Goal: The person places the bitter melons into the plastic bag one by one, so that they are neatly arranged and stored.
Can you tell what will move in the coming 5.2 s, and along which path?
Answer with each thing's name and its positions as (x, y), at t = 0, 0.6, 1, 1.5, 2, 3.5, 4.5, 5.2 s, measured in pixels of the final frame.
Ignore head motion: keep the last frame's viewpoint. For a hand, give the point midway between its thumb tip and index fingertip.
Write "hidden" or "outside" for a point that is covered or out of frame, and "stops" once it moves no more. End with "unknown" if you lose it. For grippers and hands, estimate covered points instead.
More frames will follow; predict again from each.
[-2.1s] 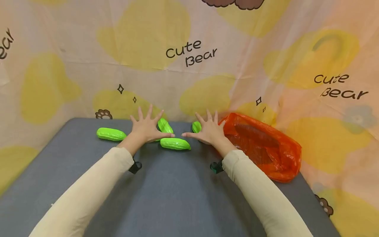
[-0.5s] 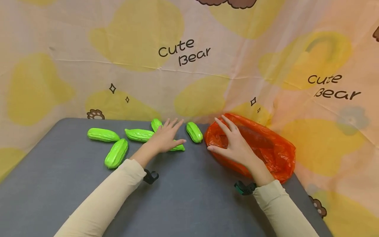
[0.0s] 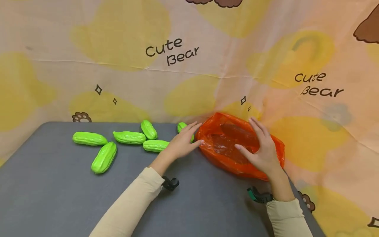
green bitter melon: (184, 130) (184, 130) (184, 130) (184, 130) (184, 130) (184, 128) (185, 128) (188, 123)
left hand: (200, 132) (208, 134) (208, 137) (206, 139) (204, 139) (186, 123) (185, 126) (189, 122)
right hand: (239, 132) (271, 133) (268, 144) (268, 146) (273, 142) (267, 143) stops

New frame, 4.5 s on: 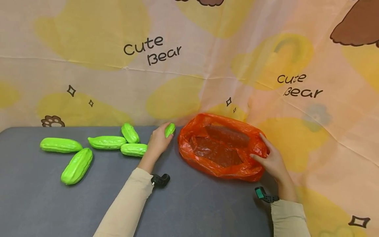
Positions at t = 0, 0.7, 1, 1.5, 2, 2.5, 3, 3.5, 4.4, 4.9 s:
green bitter melon: (169, 131) (172, 126) (175, 122) (185, 123) (189, 128) (197, 136) (197, 140) (197, 142) (196, 146) (195, 145)
left hand: (169, 128) (172, 124) (178, 121) (186, 123) (191, 128) (199, 136) (200, 140) (199, 143) stops

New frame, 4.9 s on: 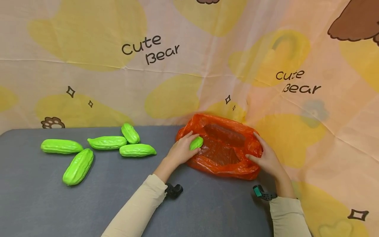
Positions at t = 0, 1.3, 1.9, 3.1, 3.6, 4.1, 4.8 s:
green bitter melon: (137, 150) (137, 150) (137, 150) (141, 148) (144, 147) (147, 145) (169, 141)
left hand: (198, 142) (178, 138) (147, 144) (135, 149) (140, 148) (143, 145) (166, 141)
right hand: (248, 143) (250, 143) (250, 137) (247, 132) (247, 137) (247, 134) (246, 132)

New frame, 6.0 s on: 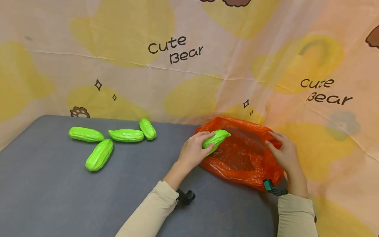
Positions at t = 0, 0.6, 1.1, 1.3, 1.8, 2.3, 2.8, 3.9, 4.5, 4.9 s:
green bitter melon: (215, 139) (217, 142) (218, 144) (218, 144) (217, 145) (220, 148) (219, 150) (219, 155) stops
left hand: (212, 139) (215, 141) (216, 143) (216, 143) (216, 145) (218, 148) (216, 149) (217, 154) (217, 153) (211, 145)

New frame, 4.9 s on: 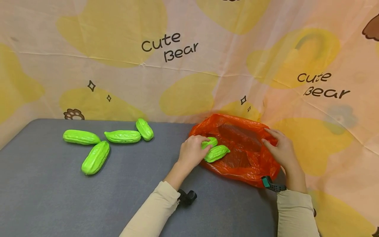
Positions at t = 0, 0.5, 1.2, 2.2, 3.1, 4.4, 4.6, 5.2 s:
left hand: (209, 143) (202, 138) (195, 134) (181, 128) (167, 127) (152, 124) (152, 124) (151, 128)

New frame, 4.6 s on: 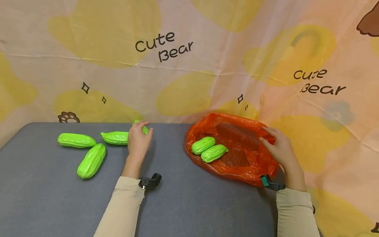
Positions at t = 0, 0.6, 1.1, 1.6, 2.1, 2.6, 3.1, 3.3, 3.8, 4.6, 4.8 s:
green bitter melon: (141, 128) (142, 129) (147, 131) (155, 134) (158, 135) (162, 135) (164, 135) stops
left hand: (148, 125) (147, 129) (150, 129) (157, 130) (156, 129) (159, 131) (162, 132) (162, 132) (164, 133) stops

